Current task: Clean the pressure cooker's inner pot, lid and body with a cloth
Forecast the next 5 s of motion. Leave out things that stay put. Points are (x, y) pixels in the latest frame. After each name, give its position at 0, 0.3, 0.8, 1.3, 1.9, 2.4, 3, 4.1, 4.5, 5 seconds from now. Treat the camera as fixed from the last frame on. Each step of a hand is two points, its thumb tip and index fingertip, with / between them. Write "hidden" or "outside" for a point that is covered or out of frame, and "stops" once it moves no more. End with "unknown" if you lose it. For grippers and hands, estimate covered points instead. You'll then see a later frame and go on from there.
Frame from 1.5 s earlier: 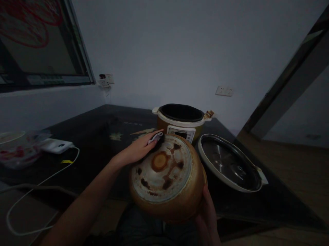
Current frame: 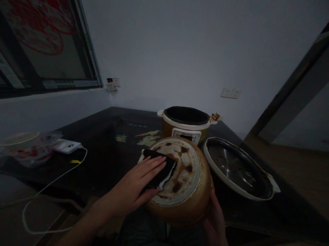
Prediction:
black and white cloth: (157, 169) (150, 182) (160, 160) (159, 189) (155, 176) (148, 186) (155, 192) (155, 149) (165, 139) (191, 151)
left hand: (156, 186)/(168, 164) (147, 202)/(159, 180) (161, 169)/(168, 153) (160, 212)/(173, 189) (150, 179)/(160, 167) (138, 210)/(155, 195) (156, 222)/(167, 199) (154, 158)/(161, 145) (170, 141)/(174, 134) (189, 165)/(206, 161)
right hand: (209, 186)/(201, 180) (210, 187)/(203, 179) (210, 187)/(205, 179) (209, 185)/(199, 180) (208, 186)/(200, 180) (208, 185)/(200, 181) (208, 184)/(198, 180) (208, 187)/(201, 182) (207, 186)/(201, 181) (204, 182)/(198, 176)

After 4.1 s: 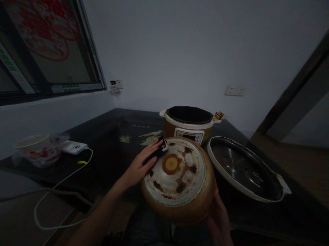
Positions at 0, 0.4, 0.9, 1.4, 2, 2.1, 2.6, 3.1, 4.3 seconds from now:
golden inner pot: (178, 182) (177, 180) (175, 182) (175, 180) (174, 181) (174, 181) (174, 184) (176, 186) (172, 180)
black and white cloth: (157, 150) (167, 139) (194, 151) (176, 197) (148, 155) (151, 148) (162, 141) (150, 173) (164, 185)
left hand: (157, 158)/(164, 146) (172, 142)/(176, 134) (192, 165)/(210, 161) (174, 228)/(197, 216) (144, 160)/(149, 150) (150, 150)/(153, 142) (164, 144)/(168, 136) (152, 190)/(166, 172) (171, 203)/(187, 184)
right hand: (213, 187)/(205, 183) (212, 187)/(205, 181) (208, 183)/(202, 177) (208, 185)/(199, 180) (209, 186)/(202, 180) (209, 185)/(202, 179) (209, 186)/(200, 179) (207, 184)/(196, 180) (205, 184)/(197, 176)

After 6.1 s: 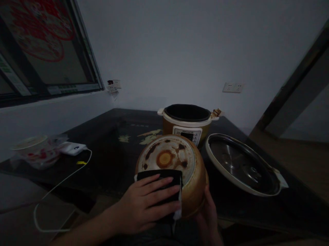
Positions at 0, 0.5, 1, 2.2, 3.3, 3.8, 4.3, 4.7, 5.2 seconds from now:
black and white cloth: (161, 195) (144, 146) (180, 135) (155, 144) (167, 142) (182, 166) (158, 159) (152, 168) (151, 179)
left hand: (162, 225)/(179, 206) (140, 152)/(143, 145) (180, 140)/(185, 133) (154, 150)/(161, 139) (172, 148)/(179, 137) (180, 181)/(197, 169) (164, 173)/(175, 161) (159, 181)/(170, 165) (157, 194)/(165, 175)

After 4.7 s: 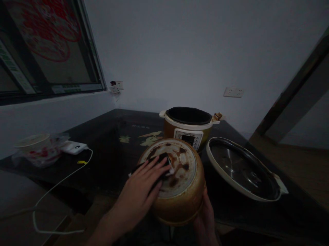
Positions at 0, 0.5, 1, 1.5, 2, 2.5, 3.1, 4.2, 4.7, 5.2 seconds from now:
golden inner pot: (172, 182) (171, 183) (169, 182) (166, 182) (158, 175) (137, 147) (130, 147) (128, 149) stops
black and white cloth: (153, 169) (153, 180) (184, 176) (145, 148) (154, 204) (106, 189) (127, 198) (127, 192) (130, 193) (164, 183)
left hand: (161, 182)/(172, 167) (159, 195)/(166, 176) (192, 193)/(204, 184) (143, 152)/(146, 142) (155, 223)/(176, 219) (104, 187)/(103, 181) (123, 192)/(128, 185) (123, 188)/(128, 177) (125, 190)/(127, 180) unknown

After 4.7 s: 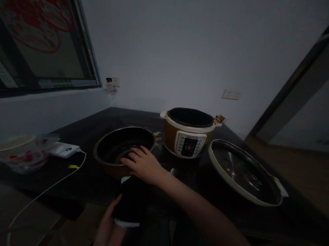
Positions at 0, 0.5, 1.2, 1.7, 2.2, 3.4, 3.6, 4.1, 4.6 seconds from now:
black and white cloth: (130, 201) (167, 189) (212, 174) (207, 173) (162, 216) (122, 193) (186, 192) (188, 168) (201, 177)
pressure cooker lid: (246, 172) (246, 172) (248, 171) (252, 181) (212, 202) (197, 195) (197, 196) (196, 199) (196, 196)
right hand: (130, 173)/(122, 160) (235, 208)/(226, 207) (276, 191)/(275, 187) (281, 208)/(291, 202) (244, 214)/(257, 207) (231, 203)/(240, 195) (231, 203)/(239, 196) (225, 202)/(235, 189) (224, 199)/(235, 186)

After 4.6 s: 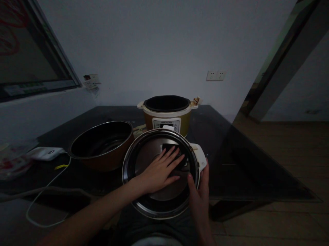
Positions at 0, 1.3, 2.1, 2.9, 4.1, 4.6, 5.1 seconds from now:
black and white cloth: (174, 157) (151, 186) (174, 173) (167, 160) (162, 169) (170, 164) (158, 161)
pressure cooker lid: (161, 174) (165, 173) (162, 171) (163, 170) (165, 165) stops
left hand: (180, 179)/(186, 156) (150, 225)/(165, 205) (177, 193)/(185, 176) (165, 177)/(178, 162) (159, 183)/(168, 166) (167, 176)/(178, 161) (160, 172)/(165, 156)
right hand: (190, 173)/(205, 160) (196, 175)/(208, 167) (194, 171)/(205, 164) (193, 172)/(205, 165) (192, 172)/(207, 165) (200, 172)/(205, 165) (199, 172)/(204, 160)

